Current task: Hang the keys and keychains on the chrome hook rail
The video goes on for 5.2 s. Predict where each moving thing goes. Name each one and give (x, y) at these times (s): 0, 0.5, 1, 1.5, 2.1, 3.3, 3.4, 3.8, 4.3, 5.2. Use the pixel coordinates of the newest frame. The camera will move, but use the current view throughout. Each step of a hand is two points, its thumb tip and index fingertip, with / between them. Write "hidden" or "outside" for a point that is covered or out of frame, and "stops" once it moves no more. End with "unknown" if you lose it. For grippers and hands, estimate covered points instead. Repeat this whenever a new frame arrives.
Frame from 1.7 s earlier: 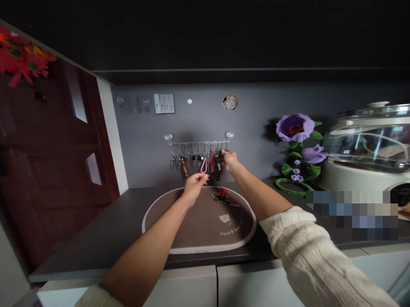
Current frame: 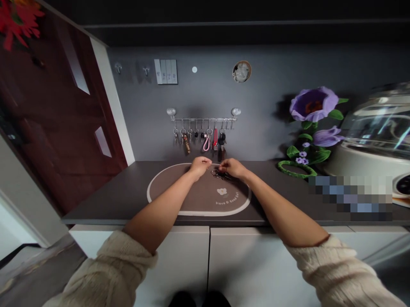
bunch of metal keys on ring: (220, 174) (218, 174) (218, 172) (219, 168) (218, 165) (230, 139) stops
right hand: (219, 170)/(219, 171) (216, 173)/(219, 173) (217, 168)/(220, 168) (218, 160)/(221, 162) (219, 157)/(220, 158) (234, 133)/(235, 134) (234, 131)/(235, 131) (233, 129)/(233, 129) (232, 132)/(232, 133) (233, 138)/(233, 137)

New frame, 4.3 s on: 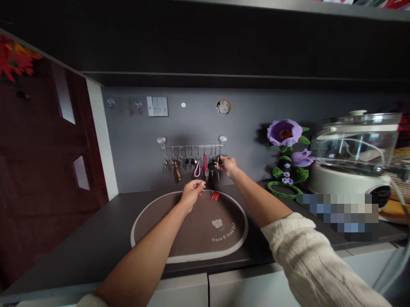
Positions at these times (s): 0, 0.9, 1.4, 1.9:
left hand: (205, 183)/(205, 183) (207, 184)/(206, 186) (206, 188)/(206, 189) (205, 194)/(206, 195)
right hand: (220, 157)/(220, 158) (222, 163)/(222, 162) (215, 185)/(214, 185) (214, 192)/(212, 194)

